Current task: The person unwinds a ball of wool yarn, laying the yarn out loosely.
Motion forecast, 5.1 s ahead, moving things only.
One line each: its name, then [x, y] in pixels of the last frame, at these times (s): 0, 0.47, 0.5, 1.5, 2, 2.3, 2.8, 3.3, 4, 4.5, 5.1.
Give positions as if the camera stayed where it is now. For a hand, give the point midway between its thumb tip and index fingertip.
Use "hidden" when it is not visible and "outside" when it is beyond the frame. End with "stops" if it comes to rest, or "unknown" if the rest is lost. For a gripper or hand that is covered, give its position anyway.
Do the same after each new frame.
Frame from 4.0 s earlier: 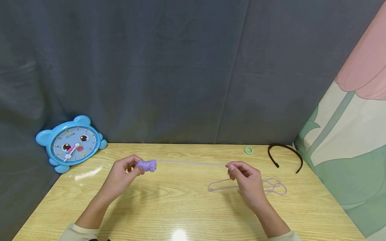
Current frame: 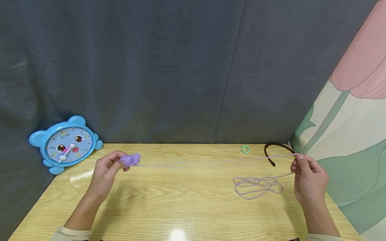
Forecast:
ball of purple wool yarn: [131, 160] [140, 165] stops
left hand: [131, 162] [141, 166] stops
right hand: [301, 154] [293, 154] [292, 154] [180, 174] [161, 190] [167, 194] [197, 178] [212, 176] [231, 163] [240, 158] [251, 153]

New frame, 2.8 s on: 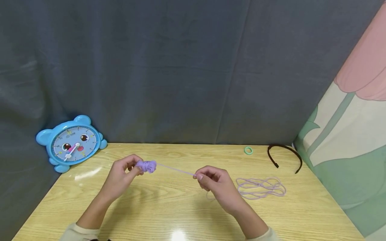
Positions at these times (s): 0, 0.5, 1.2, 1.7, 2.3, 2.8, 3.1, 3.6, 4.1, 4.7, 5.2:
right hand: [200, 178] [215, 176] [234, 164] [244, 159] [255, 154] [263, 152] [269, 150] [282, 149] [290, 149] [298, 148] [303, 148]

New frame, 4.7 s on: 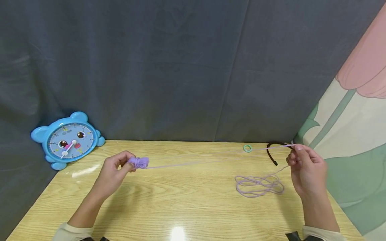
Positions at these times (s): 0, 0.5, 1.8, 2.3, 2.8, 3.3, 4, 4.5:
right hand: [298, 146] [303, 146] [309, 146] [261, 150] [200, 164] [164, 179] [179, 181] [199, 167]

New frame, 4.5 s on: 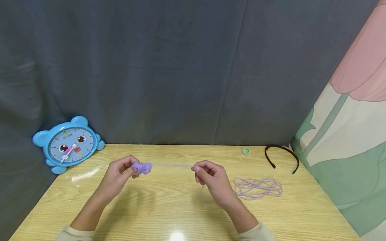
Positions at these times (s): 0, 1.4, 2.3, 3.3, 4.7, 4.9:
ball of purple wool yarn: [142, 168] [138, 165] [137, 165] [135, 163] stops
left hand: [143, 168] [139, 167] [137, 166] [134, 164] stops
right hand: [198, 169] [234, 154] [251, 152] [276, 147] [295, 145] [297, 144]

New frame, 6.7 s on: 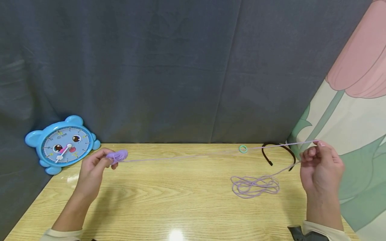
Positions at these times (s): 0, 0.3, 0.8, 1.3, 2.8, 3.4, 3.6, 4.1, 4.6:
ball of purple wool yarn: [118, 157] [122, 157] [132, 163] [133, 164] [135, 164] [134, 164] [134, 164] [133, 163] [139, 164]
left hand: [118, 158] [121, 159] [132, 165] [134, 165] [136, 166] [135, 165] [135, 165] [134, 165] [139, 165]
right hand: [320, 143] [321, 144] [310, 141] [244, 149] [155, 198] [188, 179] [196, 173] [211, 165] [217, 162]

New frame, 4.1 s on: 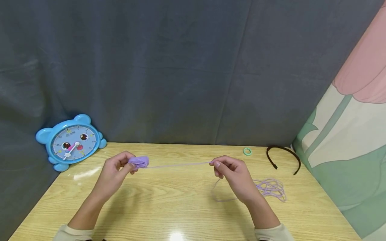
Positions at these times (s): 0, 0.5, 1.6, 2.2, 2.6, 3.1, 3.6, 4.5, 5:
ball of purple wool yarn: [139, 162] [145, 163] [145, 168] [144, 167] [142, 168] [140, 167] stops
left hand: [140, 164] [146, 164] [154, 166] [153, 161] [152, 163] [150, 162] [150, 162] stops
right hand: [216, 166] [222, 163] [226, 161] [235, 163] [247, 159] [259, 154] [274, 151] [295, 149] [309, 149]

